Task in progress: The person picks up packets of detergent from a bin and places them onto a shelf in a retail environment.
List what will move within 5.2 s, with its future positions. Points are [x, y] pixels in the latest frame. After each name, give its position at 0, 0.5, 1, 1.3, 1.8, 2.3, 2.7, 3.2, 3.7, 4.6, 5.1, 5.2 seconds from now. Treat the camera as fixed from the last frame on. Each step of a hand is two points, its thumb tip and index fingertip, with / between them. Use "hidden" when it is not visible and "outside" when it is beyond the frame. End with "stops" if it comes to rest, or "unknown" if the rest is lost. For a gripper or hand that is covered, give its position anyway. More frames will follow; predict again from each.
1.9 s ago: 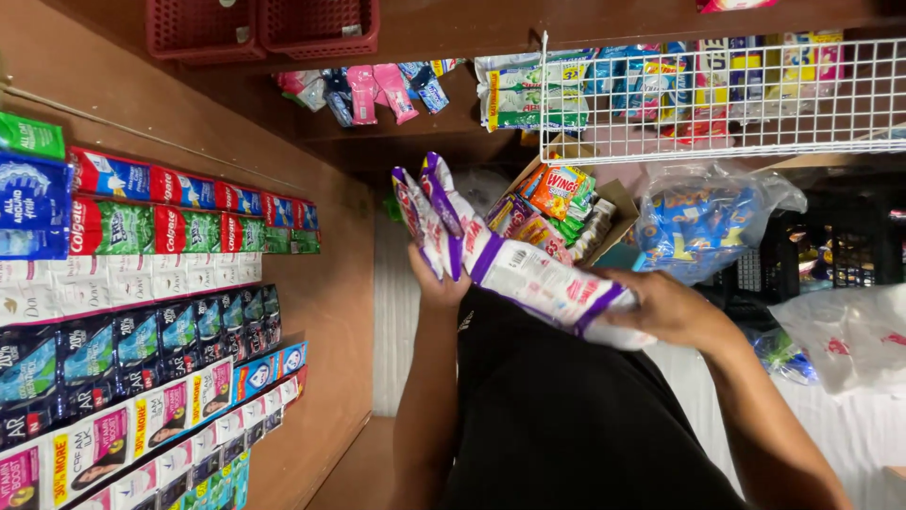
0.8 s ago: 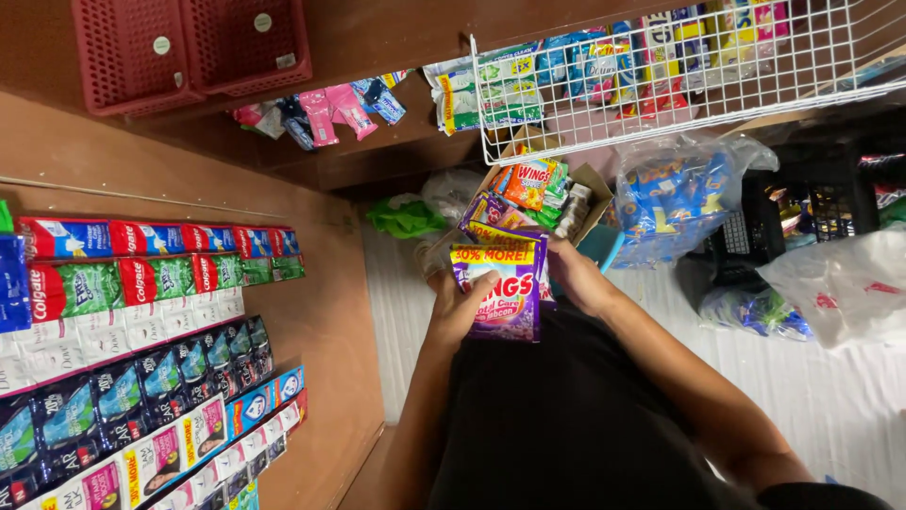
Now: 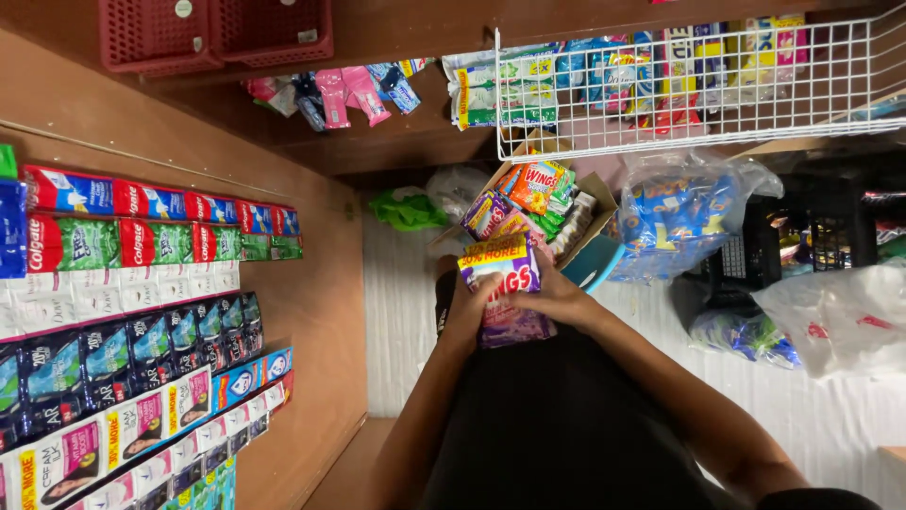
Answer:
purple Wings detergent sachet strip: [505, 288] [475, 265] [432, 209] [401, 119] outside outside outside outside outside stops
left hand: [497, 277]/[491, 255] [447, 254]/[476, 241] [436, 221]/[419, 191] [412, 135]/[377, 96] outside outside outside outside [454, 127]/[466, 108] [476, 237]/[477, 256] [488, 226]/[482, 223] [489, 220]/[480, 219]
right hand: [505, 299]/[532, 240] [486, 298]/[504, 235] [461, 242]/[468, 181] [422, 159]/[441, 95] outside outside outside outside [459, 123]/[474, 91] [541, 251]/[541, 234] [550, 276]/[549, 260] [549, 279]/[547, 264]

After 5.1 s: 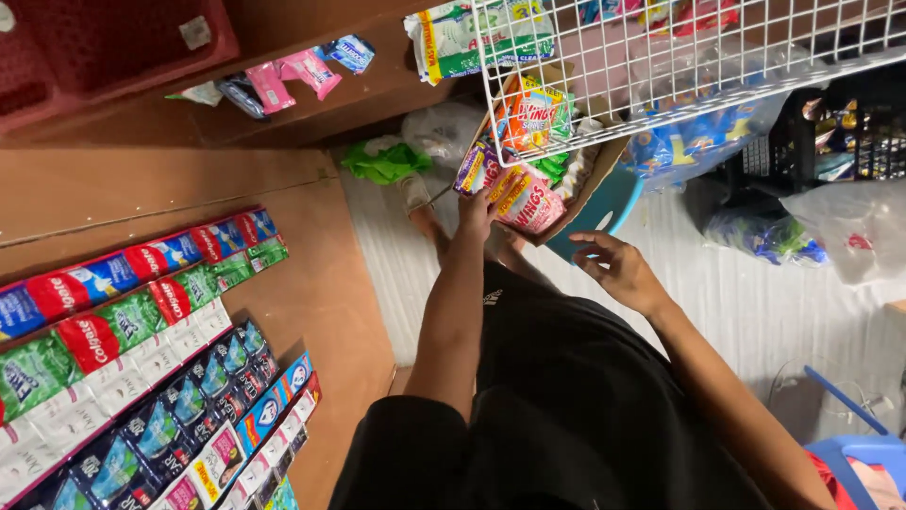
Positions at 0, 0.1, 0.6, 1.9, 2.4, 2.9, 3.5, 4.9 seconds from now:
purple Wings detergent sachet strip: [476, 169] [473, 164] [486, 152] [878, 439] outside outside hidden hidden
left hand: [488, 185]/[480, 180] [488, 176]/[476, 175] [482, 169]/[478, 166] [622, 273]/[619, 263] [539, 189]/[591, 184] [516, 217]/[545, 199] [645, 388]/[662, 328] [451, 266]/[412, 224]
right hand: [578, 261]/[573, 239] [577, 265]/[572, 245] [581, 270]/[574, 248] [680, 228]/[643, 210] [635, 303]/[628, 294] [628, 300]/[610, 274] [592, 263]/[583, 237] [612, 343]/[594, 325]

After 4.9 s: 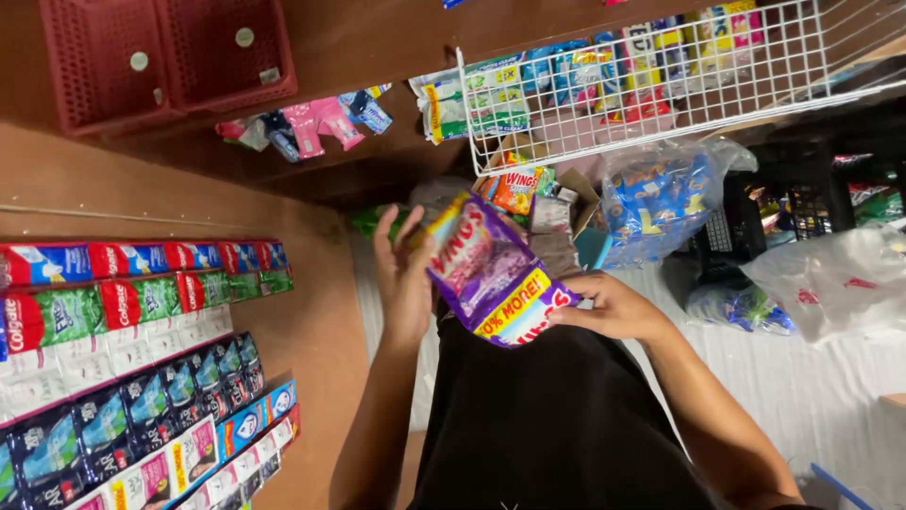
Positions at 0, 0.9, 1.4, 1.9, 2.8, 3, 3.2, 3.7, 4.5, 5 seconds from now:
purple Wings detergent sachet strip: [495, 273] [520, 265] [503, 262] [524, 275] [519, 271] [499, 242] [500, 242] [506, 242] [444, 232] [449, 241]
left hand: [425, 242]/[397, 210] [491, 259]/[514, 247] [503, 268]/[503, 247] [535, 315]/[525, 260] [531, 290]/[520, 247] [484, 237]/[483, 228] [477, 229]/[480, 220] [497, 242]/[500, 225] [435, 235]/[416, 212] [414, 230]/[394, 208]
right hand: [553, 320]/[540, 306] [534, 264]/[522, 257] [524, 282]/[537, 256] [536, 274]/[524, 258] [519, 291]/[511, 256] [524, 285]/[512, 269] [535, 278]/[521, 268] [532, 261]/[518, 260] [512, 294]/[502, 287] [539, 312]/[525, 291]

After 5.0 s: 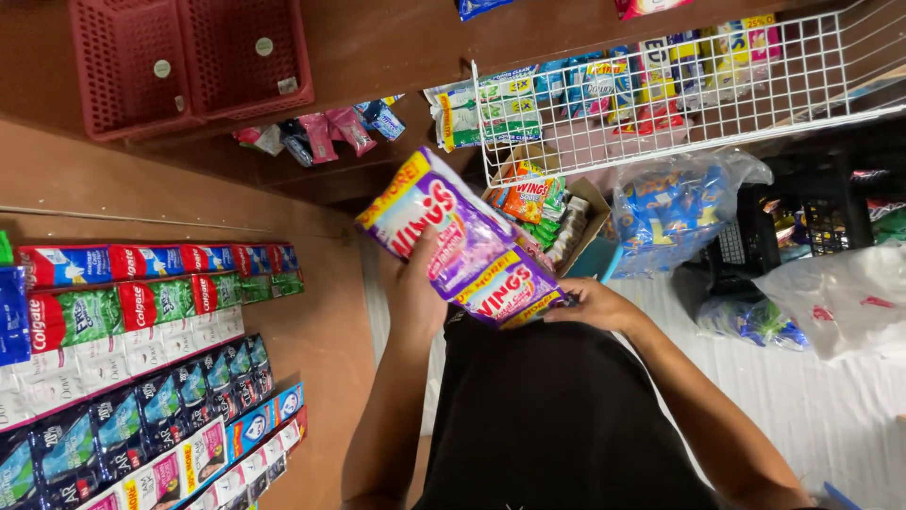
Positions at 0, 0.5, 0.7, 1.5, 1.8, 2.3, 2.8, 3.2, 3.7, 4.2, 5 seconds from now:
purple Wings detergent sachet strip: [460, 244] [511, 273] [507, 268] [531, 298] [531, 295] [502, 326] [456, 312] [406, 409] [356, 437] [303, 436] [332, 468]
left hand: [426, 231]/[406, 209] [493, 273]/[501, 262] [495, 263]/[475, 242] [505, 263]/[515, 258] [529, 271]/[531, 261] [505, 323]/[508, 285] [395, 401]/[398, 363] [341, 371]/[367, 356] [316, 400]/[329, 377] [272, 481]/[243, 437] [261, 472]/[247, 437]
right hand: [547, 317]/[534, 295] [552, 242]/[544, 232] [544, 248]/[535, 237] [580, 252]/[558, 232] [561, 250]/[555, 226] [531, 238]/[502, 253] [521, 286]/[515, 252] [458, 456]/[445, 447] outside [381, 446]/[372, 398] outside/[430, 489]

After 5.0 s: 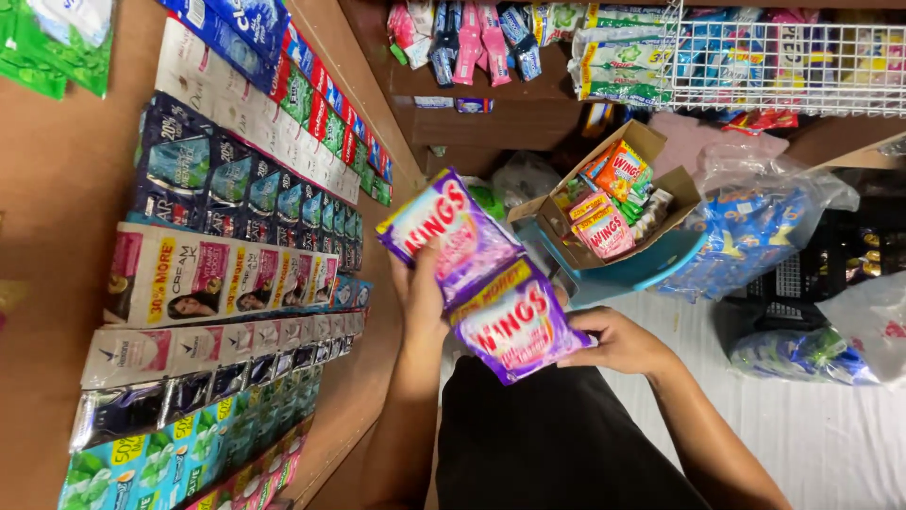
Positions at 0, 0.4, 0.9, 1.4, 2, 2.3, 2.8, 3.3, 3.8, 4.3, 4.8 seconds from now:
purple Wings detergent sachet strip: [484, 279] [528, 309] [510, 305] [511, 302] [507, 307] [511, 315] [527, 334] [513, 307] [578, 244] [613, 151] [648, 70]
left hand: [441, 243]/[419, 221] [516, 291]/[517, 268] [491, 292]/[485, 269] [477, 302]/[495, 287] [483, 321]/[489, 305] [484, 310]/[491, 285] [503, 317]/[509, 304] [460, 298]/[473, 271] [554, 277]/[557, 244] [581, 140]/[579, 137] [646, 76]/[598, 28]
right hand: [563, 361]/[556, 341] [543, 297]/[537, 287] [554, 256]/[561, 254] [541, 246]/[544, 244] [537, 245]/[536, 244] [536, 254]/[537, 250] [605, 277]/[544, 279] [590, 300]/[552, 296] [610, 220]/[624, 170] [703, 85]/[665, 75] [663, 96]/[683, 31]

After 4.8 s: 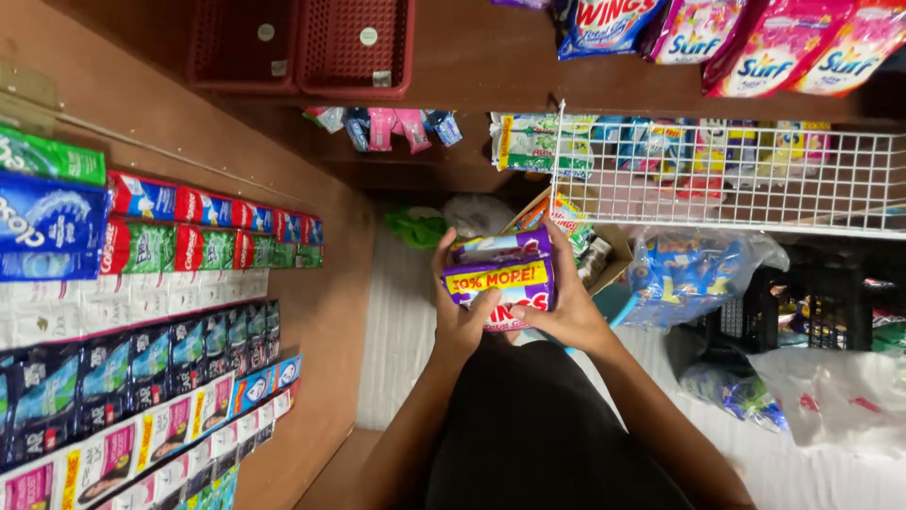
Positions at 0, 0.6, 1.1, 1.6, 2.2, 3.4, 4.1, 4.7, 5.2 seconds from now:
purple Wings detergent sachet strip: [500, 280] [512, 203] [497, 202] [492, 192] [508, 215] [479, 203] [499, 223] [494, 265] [506, 186]
left hand: [495, 291]/[450, 235] [487, 168]/[512, 169] [475, 153]/[496, 158] [454, 127]/[483, 124] [445, 158]/[491, 161] [424, 127]/[408, 96] [465, 167]/[474, 149] [448, 205]/[459, 189] [457, 187]/[471, 149]
right hand: [512, 313]/[542, 227] [522, 233]/[544, 189] [523, 255]/[523, 228] [513, 265]/[501, 217] [547, 225]/[541, 221] [524, 266]/[514, 230] [515, 256]/[509, 232] [526, 277]/[516, 232] [528, 203]/[524, 191]

